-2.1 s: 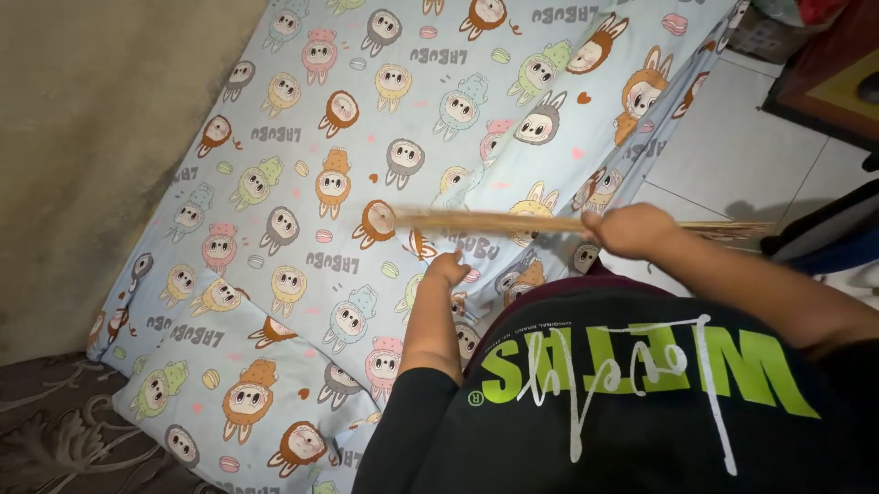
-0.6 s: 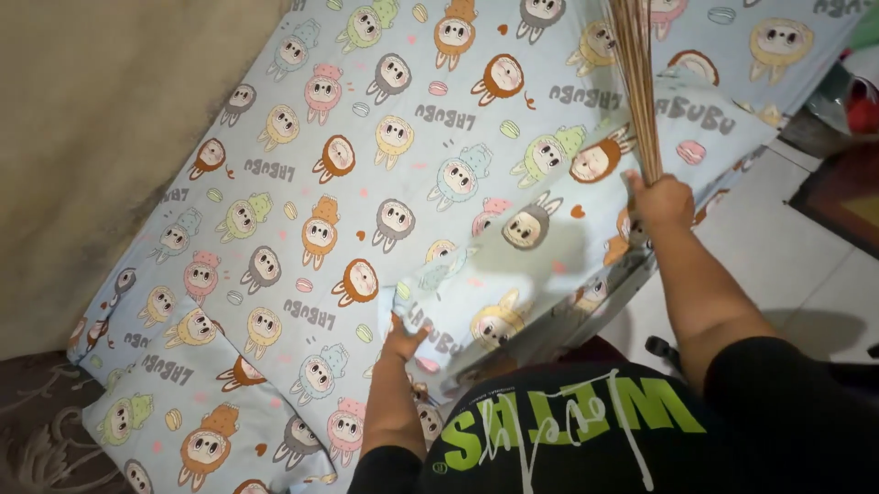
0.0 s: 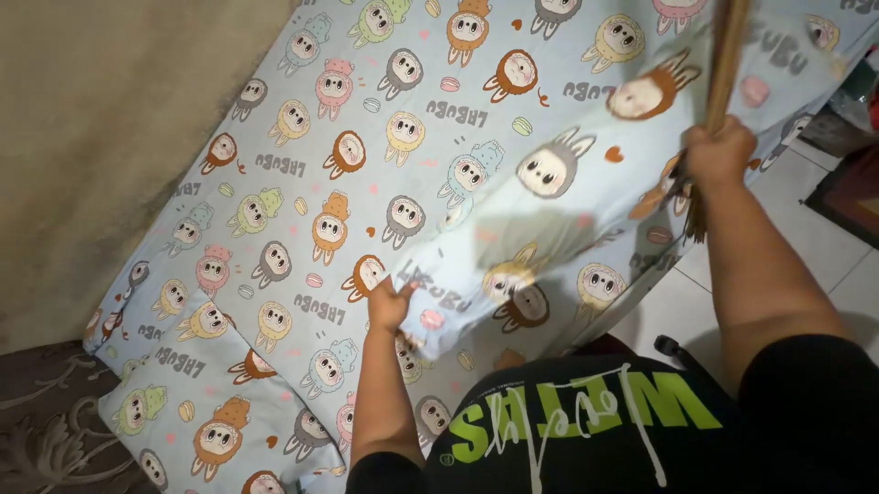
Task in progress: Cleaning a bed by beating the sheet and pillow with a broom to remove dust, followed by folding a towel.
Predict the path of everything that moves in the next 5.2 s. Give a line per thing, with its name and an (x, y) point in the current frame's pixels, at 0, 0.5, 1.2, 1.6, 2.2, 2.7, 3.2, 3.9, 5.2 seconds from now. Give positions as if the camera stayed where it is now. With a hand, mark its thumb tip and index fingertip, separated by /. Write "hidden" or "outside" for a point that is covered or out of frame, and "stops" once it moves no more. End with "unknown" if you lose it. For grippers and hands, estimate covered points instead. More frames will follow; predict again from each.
bundled stick broom: (722, 85) (626, 194) (635, 218) (784, 235) (693, 244) (637, 251) (630, 230) (771, 228) (724, 277)
long blue cartoon-print bolster pillow: (599, 172) (584, 177) (564, 198) (560, 200) (550, 182) (546, 176) (557, 186) (576, 224) (574, 238)
left hand: (414, 281)/(405, 275) (419, 299)/(419, 305) (368, 322)/(378, 336) (362, 322)/(369, 340) (428, 297)/(413, 274) (425, 276)/(406, 250) (443, 287)/(426, 257) (461, 337)/(461, 319) (453, 353)/(456, 325)
right hand: (698, 129)/(706, 128) (655, 250)/(658, 257) (655, 262)/(671, 275) (782, 291)/(808, 300) (728, 314)/(740, 291) (679, 292)/(675, 289) (654, 282)/(668, 276) (773, 280)/(794, 287) (746, 326)/(759, 319)

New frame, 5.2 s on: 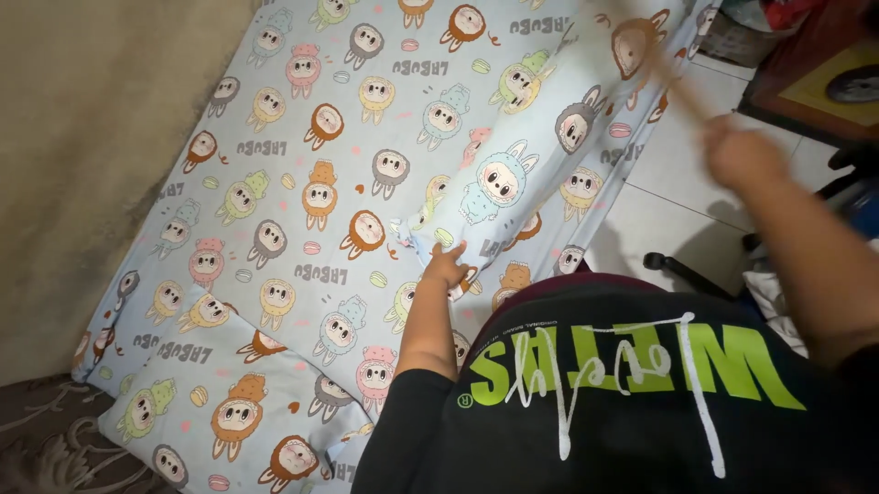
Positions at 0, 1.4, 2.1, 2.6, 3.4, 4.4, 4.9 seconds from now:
bundled stick broom: (684, 99) (630, 87) outside (620, 1) outside (647, 45) (572, 193)
long blue cartoon-print bolster pillow: (552, 126) (579, 103) (586, 99) (569, 97) (533, 84) (528, 135) (524, 136)
left hand: (465, 265)/(462, 244) (477, 255)/(443, 232) (481, 256)/(462, 256) (479, 237)/(456, 247) (421, 238)/(415, 239) (447, 282)/(446, 290) (453, 284)/(451, 293)
right hand: (712, 128)/(722, 130) (671, 96)/(674, 98) (652, 27)/(682, 36) (634, 52)/(651, 32) outside (697, 68)/(703, 67) (614, 187)/(625, 198)

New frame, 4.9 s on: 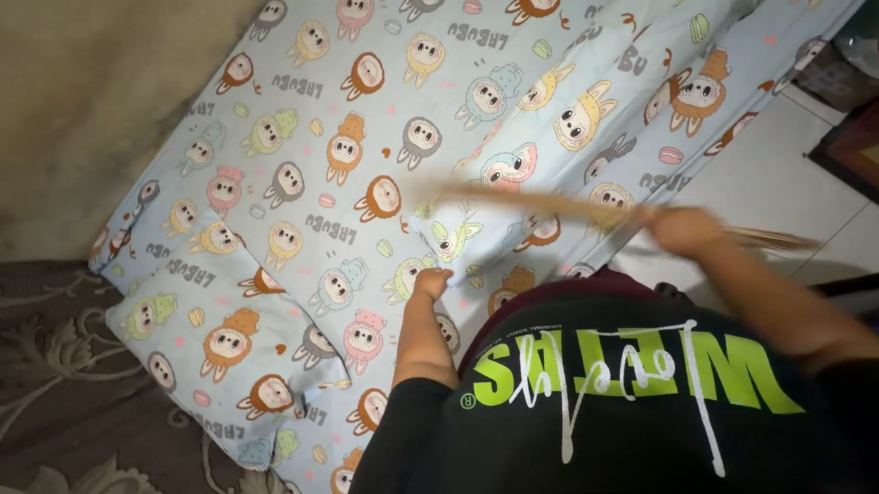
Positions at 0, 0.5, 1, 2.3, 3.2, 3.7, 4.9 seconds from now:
bundled stick broom: (597, 214) (586, 218) (700, 151) (762, 149) (572, 245) (692, 151) (740, 100)
left hand: (453, 271)/(450, 279) (435, 231)/(421, 236) (448, 231)/(446, 241) (483, 237)/(481, 225) (488, 266)/(491, 246) (485, 269)/(483, 274) (484, 264)/(476, 234)
right hand: (643, 220)/(651, 233) (621, 245)/(629, 236) (716, 209)/(742, 209) (760, 205)/(775, 227) (602, 263)/(617, 261) (710, 211)/(727, 219) (750, 161)/(778, 160)

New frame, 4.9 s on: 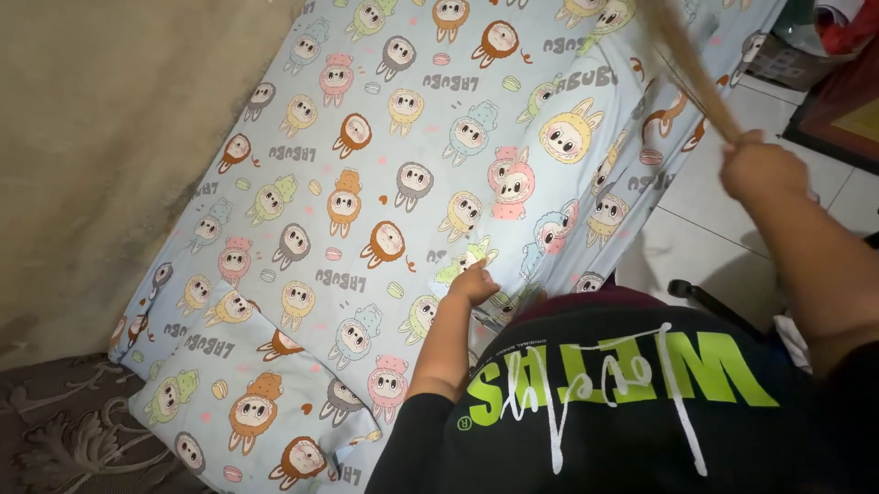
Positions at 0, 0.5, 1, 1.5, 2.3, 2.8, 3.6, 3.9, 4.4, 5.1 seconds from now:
bundled stick broom: (706, 93) (668, 128) (626, 50) (581, 43) (549, 118) (682, 111) (597, 174) (612, 211) (563, 244) (534, 252)
long blue cartoon-print bolster pillow: (563, 158) (563, 153) (577, 132) (589, 113) (549, 132) (544, 143) (550, 158) stops
left hand: (498, 287)/(485, 259) (494, 278)/(488, 275) (503, 274)/(485, 261) (505, 275)/(495, 290) (460, 297)/(455, 290) (455, 297)/(445, 293) (457, 295)/(448, 284) (476, 298)/(461, 268) (474, 300)/(461, 267) (463, 297)/(454, 266)
right hand: (731, 146)/(756, 140) (715, 154)/(718, 141) (634, 97)/(661, 107) (611, 94)/(620, 100) (586, 151)/(600, 175) (703, 157)/(729, 167) (642, 205)/(653, 208) (669, 234)/(672, 242) (606, 258)/(616, 248) (588, 271)/(576, 255)

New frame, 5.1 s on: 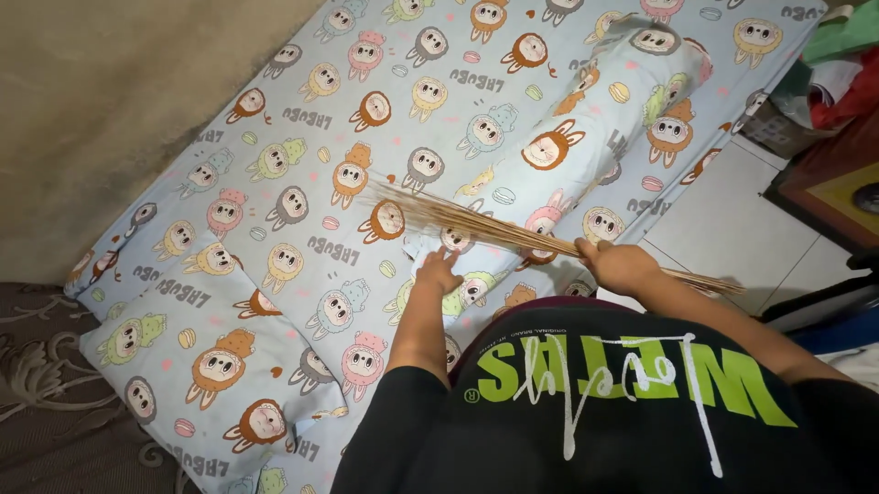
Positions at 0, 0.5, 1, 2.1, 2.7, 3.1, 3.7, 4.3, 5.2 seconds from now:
bundled stick broom: (543, 242) (610, 178) (682, 156) (572, 259) (581, 236) (660, 147) (666, 99) (693, 57) (647, 64)
long blue cartoon-print bolster pillow: (566, 154) (563, 161) (549, 171) (556, 175) (562, 180) (570, 181) (585, 178) (594, 150) (578, 138)
left hand: (462, 279)/(457, 249) (437, 263)/(411, 254) (419, 256)/(407, 260) (450, 277)/(444, 260) (467, 276)/(459, 270) (478, 276)/(457, 256) (480, 274)/(469, 279) (493, 288)/(471, 261) (462, 258)/(454, 247)
right hand: (593, 266)/(582, 251) (648, 219)/(654, 224) (696, 202)/(714, 211) (609, 277)/(617, 270) (610, 249)/(622, 257) (697, 159)/(711, 189) (704, 119)/(714, 134) (671, 88)/(701, 102) (647, 98)/(661, 102)

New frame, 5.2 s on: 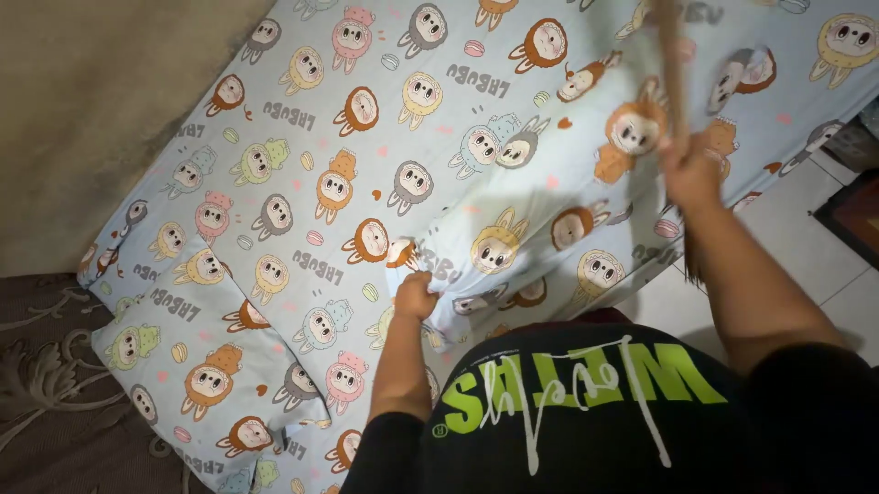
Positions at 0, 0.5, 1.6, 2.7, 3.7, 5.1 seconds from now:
bundled stick broom: (674, 99) (727, 119) (577, 252) (591, 205) (524, 255) (582, 302)
long blue cartoon-print bolster pillow: (577, 178) (577, 161) (576, 159) (546, 157) (536, 159) (526, 182)
left hand: (438, 293)/(432, 279) (442, 292)/(425, 287) (449, 307)/(438, 296) (412, 269)/(384, 266) (406, 271)/(405, 267) (431, 329)/(407, 292)
right hand: (665, 145)/(684, 147) (768, 170)/(776, 175) (605, 270)/(615, 262) (630, 249)/(642, 258) (579, 284)/(587, 268) (615, 332)/(631, 325)

